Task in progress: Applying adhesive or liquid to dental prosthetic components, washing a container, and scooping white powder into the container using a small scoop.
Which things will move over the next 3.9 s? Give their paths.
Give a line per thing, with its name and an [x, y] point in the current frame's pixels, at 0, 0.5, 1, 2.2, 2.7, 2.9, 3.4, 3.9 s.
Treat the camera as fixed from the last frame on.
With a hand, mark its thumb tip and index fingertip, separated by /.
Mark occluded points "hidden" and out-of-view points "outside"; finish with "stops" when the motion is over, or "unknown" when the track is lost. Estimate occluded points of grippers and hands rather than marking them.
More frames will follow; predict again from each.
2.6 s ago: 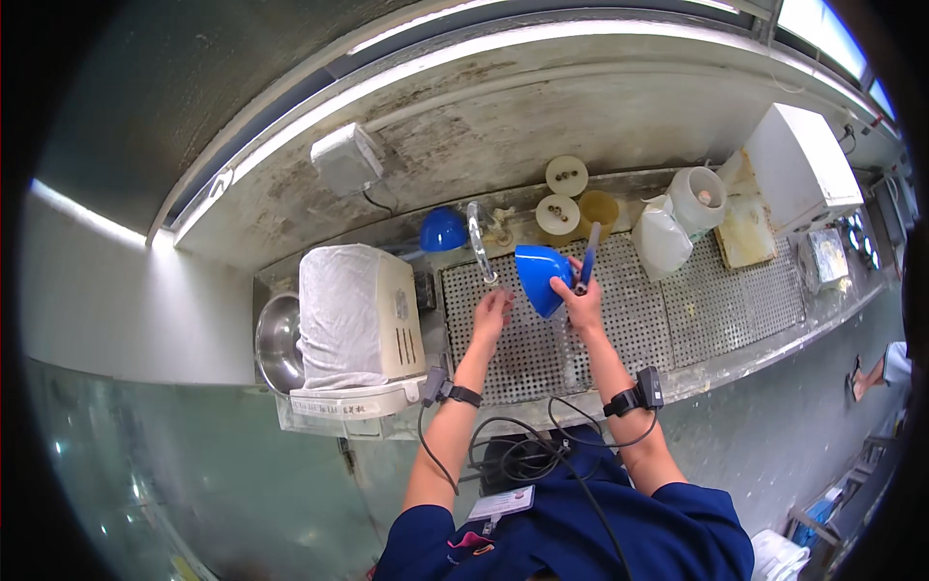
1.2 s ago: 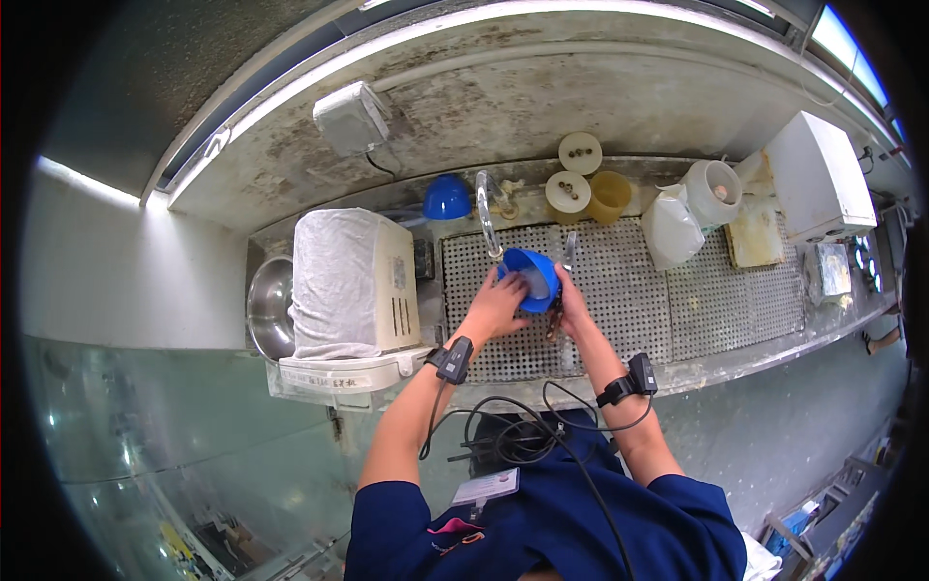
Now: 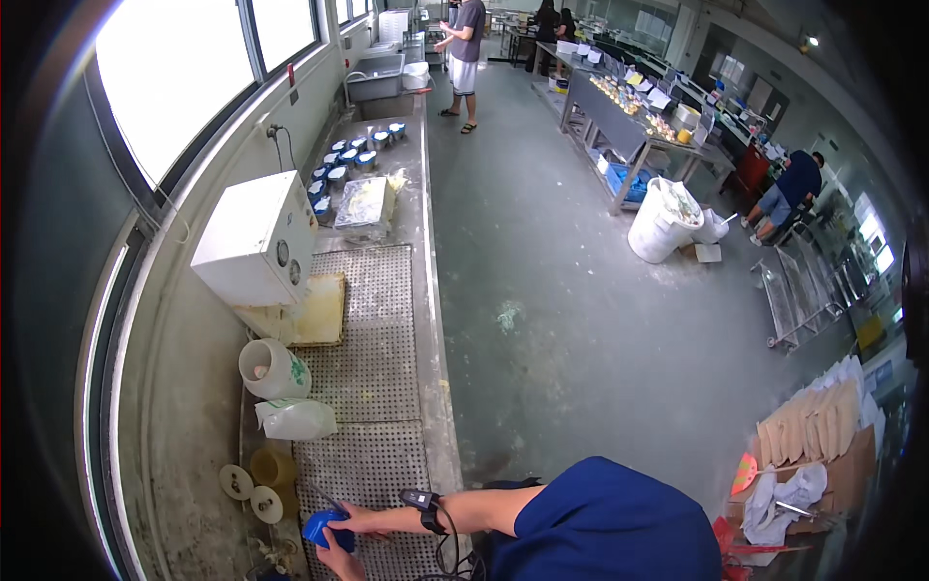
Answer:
blue mixing bowl: [328, 530] [332, 561] [332, 565] [346, 556] [334, 563] [320, 570] [338, 568] [321, 546]
metal spatula with wooden handle: [345, 514] [363, 528] [381, 542] [334, 529] [337, 530] [342, 510] [346, 526] [343, 508]
left hand: [328, 527]/[324, 521] [359, 564]/[339, 564] outside/[333, 564] [339, 555]/[325, 560] [320, 578]/[327, 565] [329, 564]/[307, 579] outside/[335, 577] [322, 565]/[325, 550]
right hand: [328, 521]/[337, 509] [330, 539]/[335, 551] [329, 538]/[351, 553] [323, 541]/[333, 540] [322, 537]/[337, 539] [348, 527]/[346, 523] [346, 542]/[344, 542] [346, 527]/[341, 525]

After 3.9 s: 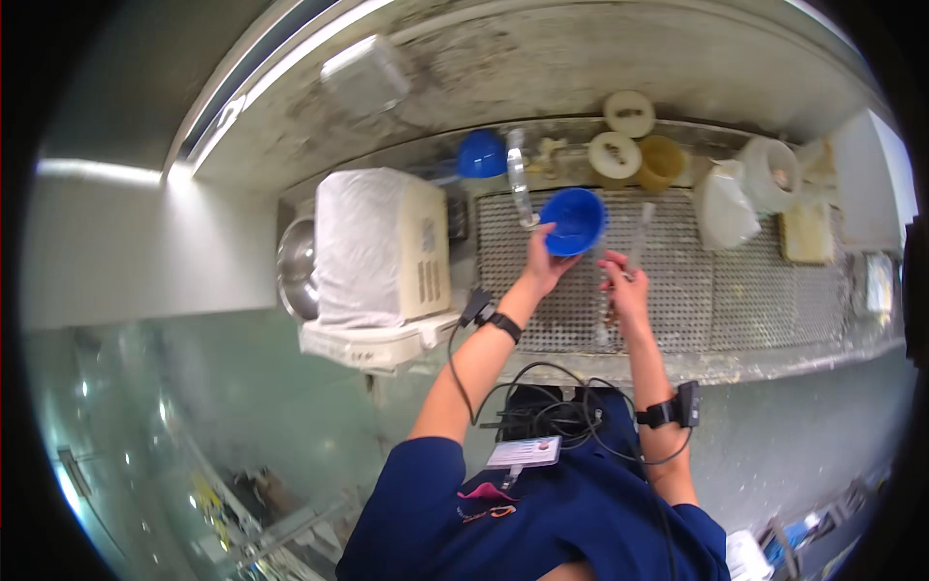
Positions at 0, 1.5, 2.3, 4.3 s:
blue mixing bowl: [572, 221] [583, 249] [515, 274] outside
metal spatula with wooden handle: [633, 261] [640, 275] [582, 251] outside
left hand: [549, 223]/[563, 222] [550, 241]/[586, 243] [535, 293]/[504, 264] outside
right hand: [609, 263]/[607, 253] [637, 261]/[622, 258] [558, 248]/[552, 240] outside

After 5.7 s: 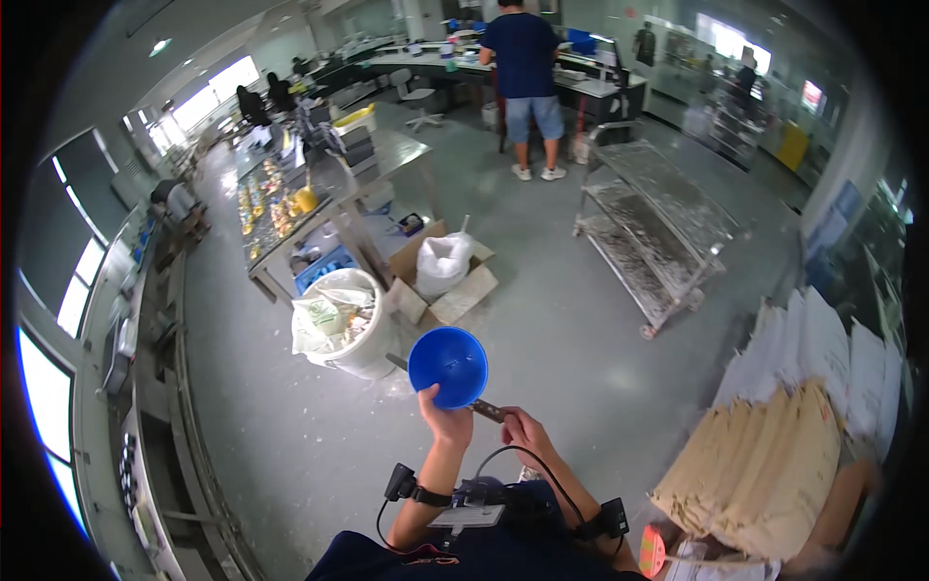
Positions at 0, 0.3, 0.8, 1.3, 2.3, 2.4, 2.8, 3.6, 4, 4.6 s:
blue mixing bowl: [447, 367] [439, 324] [372, 285] [366, 288] [402, 243] [403, 240] [394, 220] [389, 236] [401, 213] [389, 179]
metal spatula with wooden handle: [467, 401] [464, 347] [401, 291] [395, 287] [430, 244] [431, 241] [420, 223] [396, 247] [406, 224] [403, 188]
long-handled metal scoop: [463, 228] [463, 228] [463, 228] [463, 228] [458, 266] [457, 269] [456, 251] [452, 184] [433, 156] [428, 151]
left hand: [431, 384]/[439, 365] [422, 331]/[429, 316] [372, 291]/[378, 284] [370, 285]/[370, 291] [406, 230]/[403, 254] [407, 228]/[403, 249] [400, 208]/[393, 228] [385, 239]/[387, 245] [398, 205]/[397, 228] [385, 179]/[386, 185]
right hand: [507, 418]/[499, 417] [492, 347]/[481, 355] [529, 255]/[528, 258] [481, 219]/[489, 221] [466, 268]/[463, 262] [468, 272]/[464, 267] [468, 250]/[472, 251] [474, 182]/[479, 183] [466, 152]/[465, 157] [478, 152]/[463, 146]

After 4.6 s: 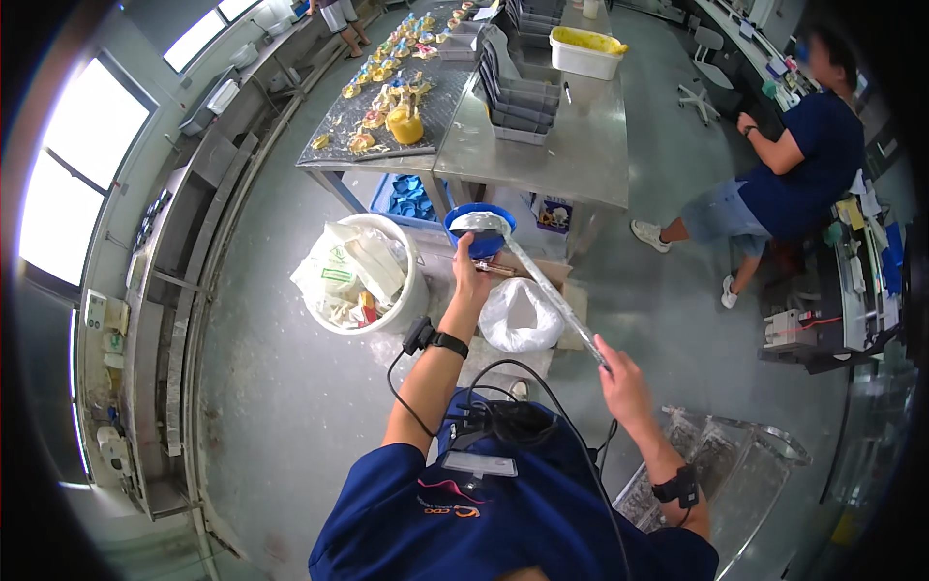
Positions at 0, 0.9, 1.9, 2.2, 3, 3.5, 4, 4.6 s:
blue mixing bowl: [480, 232] [470, 229] [346, 348] [371, 334] [374, 322] [426, 291] [485, 270] [500, 244]
metal spatula with wooden handle: [485, 267] [467, 271] [361, 371] [388, 360] [396, 357] [415, 321] [464, 293] [494, 280]
long-handled metal scoop: [544, 285] [540, 266] [538, 323] [572, 325] [538, 345] [560, 323] [578, 292] [564, 298]
left hand: [468, 234]/[474, 233] [450, 240]/[471, 230] [328, 362]/[339, 346] [338, 358]/[351, 340] [351, 341]/[369, 319] [405, 304]/[421, 292] [467, 273]/[478, 272] [479, 241]/[496, 243]
right hand: [604, 373]/[602, 338] [589, 379]/[596, 347] [548, 336]/[552, 331] [545, 356]/[550, 351] [549, 365]/[549, 371] [601, 355]/[595, 352] [637, 354]/[629, 337] [618, 388]/[618, 359]

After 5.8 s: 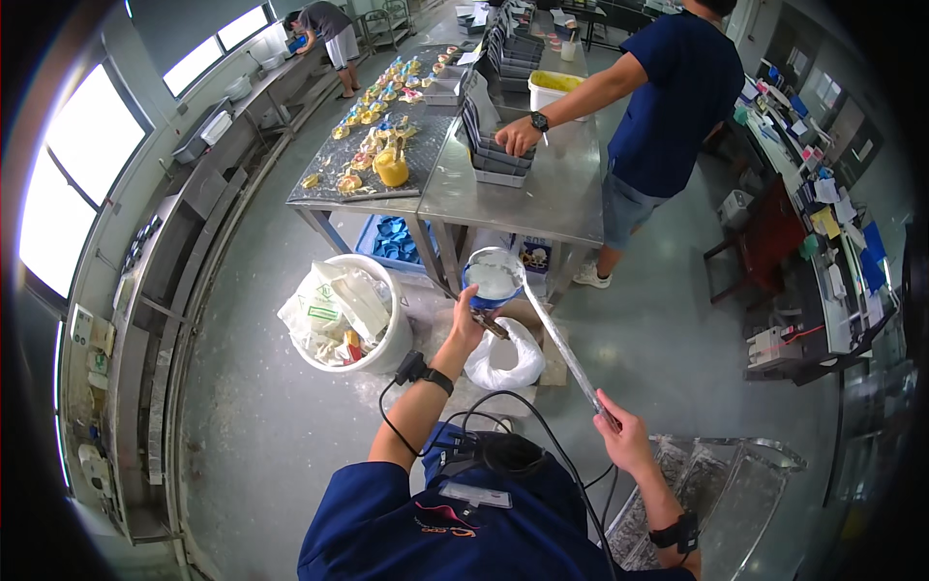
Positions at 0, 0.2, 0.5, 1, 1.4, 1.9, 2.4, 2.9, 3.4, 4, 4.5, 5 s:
blue mixing bowl: [492, 280] [495, 280] [496, 283] [408, 332] [300, 430] [246, 491] [225, 517] [170, 530] [148, 512] [132, 496] [120, 492] [114, 495]
metal spatula with wooden handle: [480, 318] [483, 317] [483, 319] [409, 366] [321, 453] [278, 502] [251, 520] hidden hidden [137, 490] [123, 481] [117, 486]
long-handled metal scoop: [555, 334] [560, 328] [566, 326] [551, 360] [507, 368] [516, 371] [516, 371] hidden hidden hidden hidden hidden
left hand: [474, 286]/[481, 284] [476, 287]/[486, 284] [477, 288]/[490, 285] [386, 347]/[405, 333] [294, 448]/[301, 431] [243, 512]/[246, 493] [228, 536]/[228, 519] [165, 527]/[170, 517] [150, 517]/[156, 513] [128, 501]/[135, 499] [115, 496]/[122, 497] [110, 496]/[117, 497]
right hand: [598, 418]/[602, 393] [602, 417]/[604, 392] [612, 415]/[608, 392] [579, 396]/[575, 392] [516, 371]/[528, 364] [450, 408]/[455, 395] [369, 396]/[377, 407] [63, 402]/[74, 397] [65, 431]/[71, 429] [63, 438]/[69, 437] unknown

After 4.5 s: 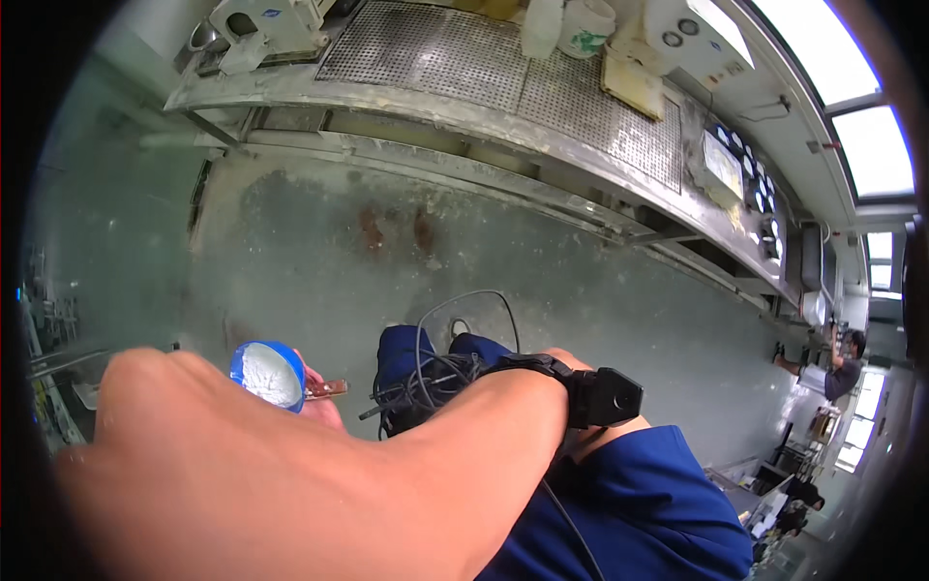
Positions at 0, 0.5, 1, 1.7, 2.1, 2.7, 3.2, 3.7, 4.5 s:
blue mixing bowl: [269, 378] [219, 244] [291, 81] [335, 62] [353, 68] [372, 44] [392, 30] [399, 3] [390, 35]
metal spatula with wooden handle: [315, 391] [256, 266] [316, 104] [305, 66] [323, 70] [346, 55] [402, 71] [499, 86] outside
left hand: [252, 409]/[257, 366] [203, 249]/[222, 232] [270, 88]/[293, 86] [306, 66]/[326, 70] [328, 70]/[356, 73] [348, 45]/[370, 51] [370, 28]/[384, 33] outside/[395, 4] [367, 21]/[397, 31]

